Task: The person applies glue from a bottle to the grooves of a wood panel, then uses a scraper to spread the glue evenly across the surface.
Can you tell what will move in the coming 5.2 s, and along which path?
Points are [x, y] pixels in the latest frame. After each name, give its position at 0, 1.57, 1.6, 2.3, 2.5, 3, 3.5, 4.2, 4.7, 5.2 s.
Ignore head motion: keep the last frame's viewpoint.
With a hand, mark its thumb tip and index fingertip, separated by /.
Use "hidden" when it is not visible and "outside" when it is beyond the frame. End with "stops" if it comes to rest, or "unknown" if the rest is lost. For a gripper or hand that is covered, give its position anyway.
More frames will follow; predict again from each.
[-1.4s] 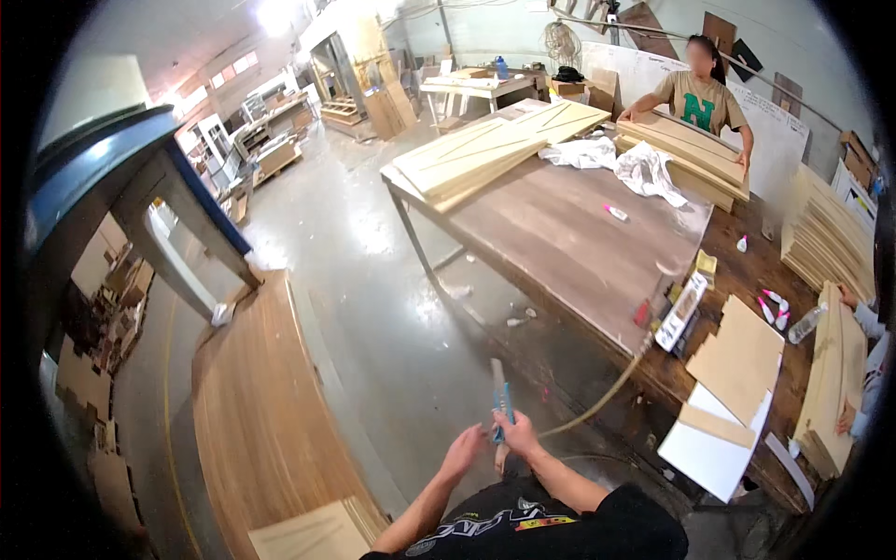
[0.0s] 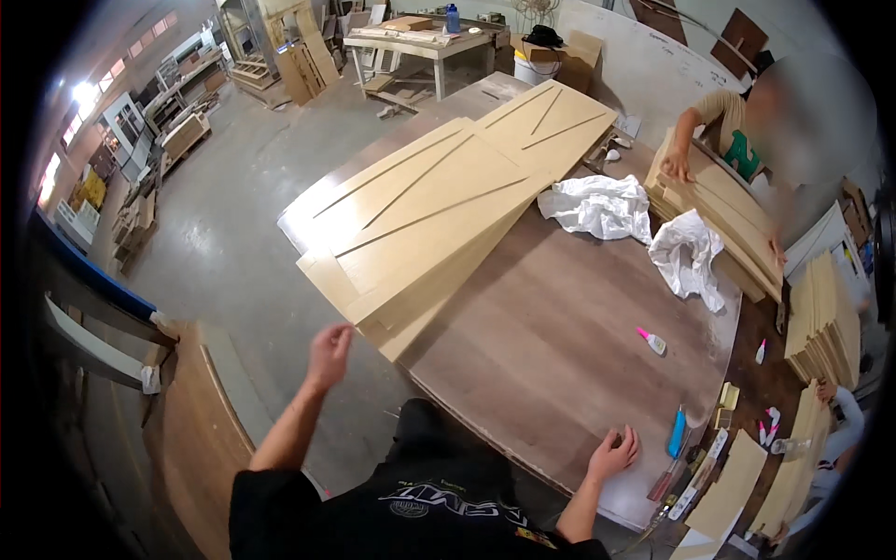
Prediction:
stack of grooved wood door panels: [417, 224] [424, 250] [417, 254] [365, 289] [349, 297] [348, 293] [373, 289] [399, 305] [505, 342] [492, 355]
left hand: [349, 330]/[349, 326] [322, 264]/[329, 261] [319, 274]/[327, 270] [260, 334]/[288, 333] [232, 336]/[255, 333] [226, 340]/[248, 338] [255, 321]/[274, 327] [248, 275]/[269, 278] [324, 236]/[341, 225] [350, 259]/[344, 237]
right hand: [614, 432]/[629, 427] [420, 331]/[445, 326] [420, 339]/[444, 331] [309, 393]/[334, 386] [290, 414]/[309, 413] [448, 224]/[465, 212] [486, 227]/[495, 239] [520, 297]/[529, 303] [661, 476]/[692, 466] [696, 476]/[696, 468]

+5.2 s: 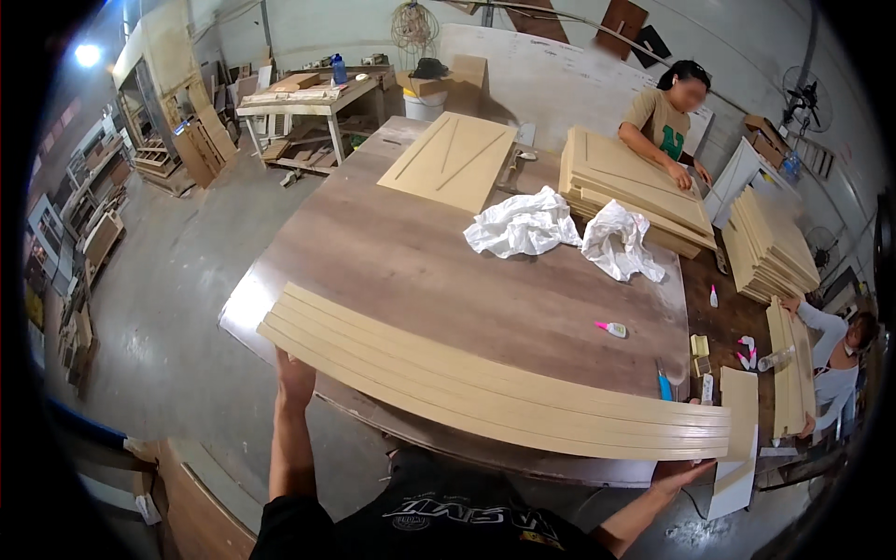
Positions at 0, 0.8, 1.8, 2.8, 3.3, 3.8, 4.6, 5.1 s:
stack of grooved wood door panels: [479, 392] [508, 378] [531, 395] [526, 394] [529, 390] [536, 397] [549, 379] [549, 379]
left hand: [312, 344]/[298, 323] [306, 327]/[319, 314] [353, 310]/[348, 320] [402, 382]/[412, 378] [404, 397]/[412, 387] [395, 433]/[400, 422] [383, 435]/[399, 437] outside
right hand: [702, 418]/[699, 412] [682, 426]/[670, 405] [676, 380]/[670, 393] [649, 421]/[644, 427] [656, 431]/[659, 433] [654, 480]/[650, 480] [600, 497]/[586, 490] outside

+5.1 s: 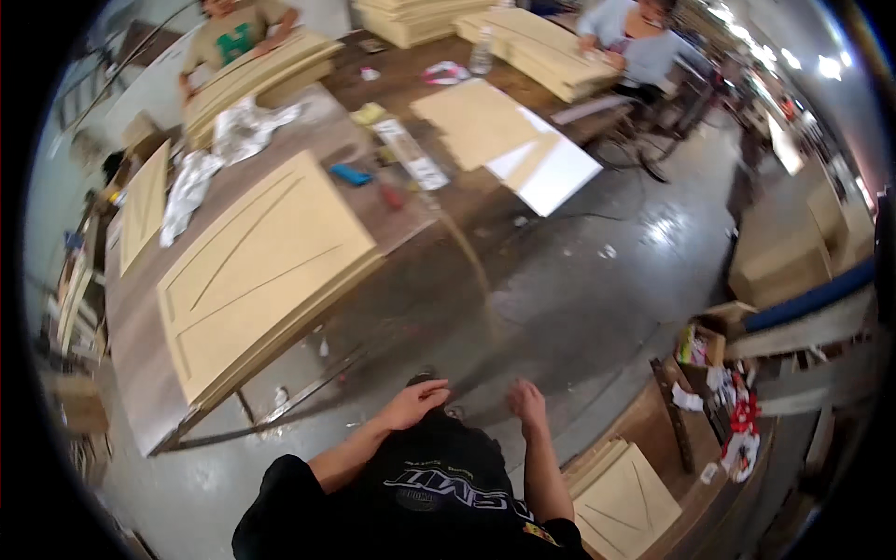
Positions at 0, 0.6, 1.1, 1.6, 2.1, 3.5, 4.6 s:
left hand: [441, 393]/[445, 380] [640, 312]/[637, 302] [676, 216]/[668, 215] [684, 153]/[677, 155] [661, 104]/[654, 108] [521, 17]/[517, 23] [478, 30]/[482, 40]
right hand: [520, 381]/[515, 378] [591, 417]/[584, 422] [671, 314]/[667, 315] [687, 199]/[684, 201] [680, 178]/[680, 182] [512, 26]/[511, 28] outside

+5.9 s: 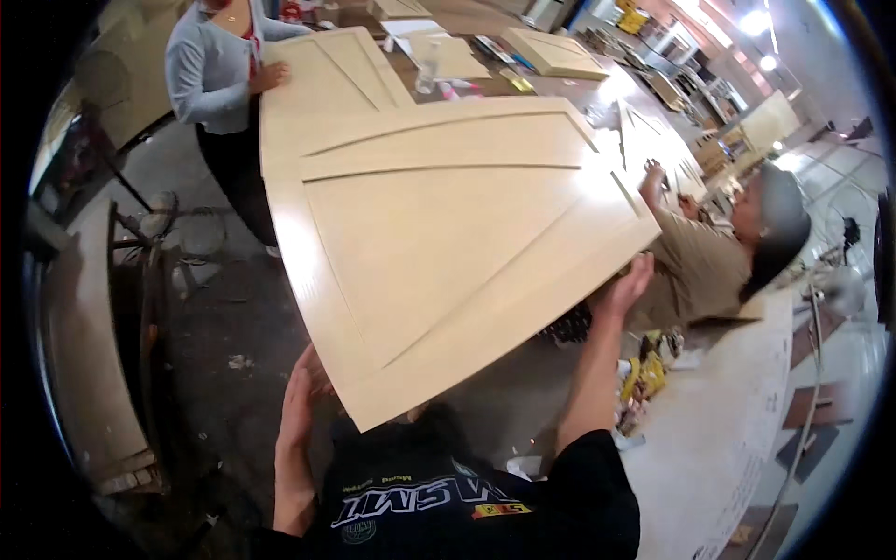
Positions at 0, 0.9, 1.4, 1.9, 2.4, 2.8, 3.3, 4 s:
stack of grooved wood door panels: [448, 224] [469, 204] [432, 236] [508, 212] [551, 195] stops
single grooved wood door panel: [362, 348] [362, 348] [362, 348] [362, 348] [362, 348] [362, 348] [352, 345] [281, 374]
left hand: [309, 363]/[320, 343] [311, 327]/[304, 281] [214, 293]/[237, 256] [308, 344]/[286, 298] [326, 395]/[327, 369] [299, 466]/[303, 469] [295, 491]/[298, 492] [285, 460]/[294, 464]
right hand: [644, 258]/[646, 251] [670, 235]/[657, 221] [656, 346]/[651, 332] [624, 303]/[610, 280] [522, 344]/[521, 334] [356, 399]/[357, 387] [354, 351]/[364, 334] [290, 397]/[308, 399]

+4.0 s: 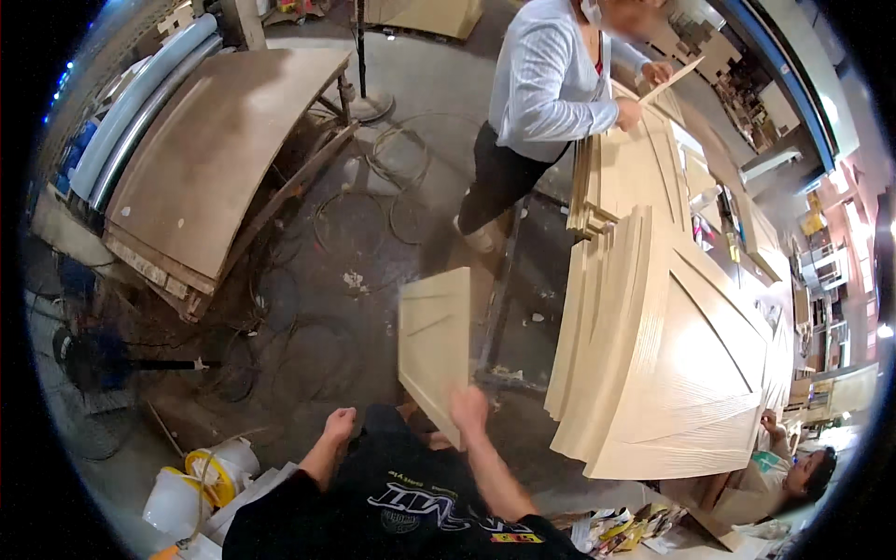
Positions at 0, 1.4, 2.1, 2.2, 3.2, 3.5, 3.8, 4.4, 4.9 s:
single grooved wood door panel: [435, 347] [459, 279] [507, 307] [514, 312] [599, 435] [670, 422] [687, 365] stops
left hand: [354, 406]/[357, 413] [260, 333]/[299, 322] [290, 362]/[340, 358] [291, 375]/[347, 373] [539, 458]/[554, 420] [653, 421]/[577, 422] [700, 401]/[705, 381] [705, 388]/[717, 359] [708, 385]/[720, 354]
right hand: [451, 381]/[459, 390] [574, 517]/[576, 478] [586, 544]/[594, 511] [587, 551]/[595, 520] outside outside [729, 503]/[746, 487] [704, 411]/[716, 404] [704, 407]/[717, 400]

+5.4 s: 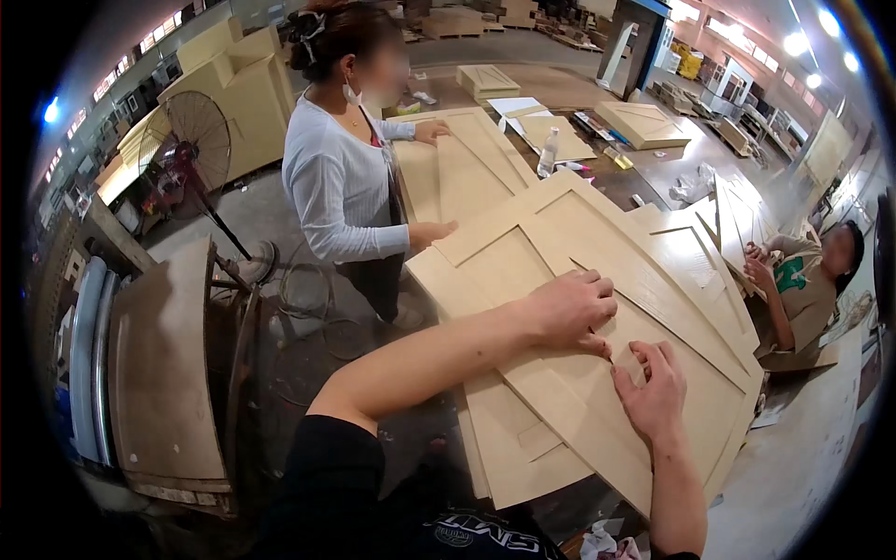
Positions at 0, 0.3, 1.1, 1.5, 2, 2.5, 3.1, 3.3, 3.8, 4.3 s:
left hand: [604, 358]/[598, 318] [607, 351]/[601, 319] [606, 351]/[594, 318] [609, 355]/[602, 317] [607, 353]/[603, 314] [605, 346]/[603, 312] [581, 240]/[566, 235] [595, 252]/[579, 232] [570, 325]/[580, 298] [570, 316]/[575, 296]

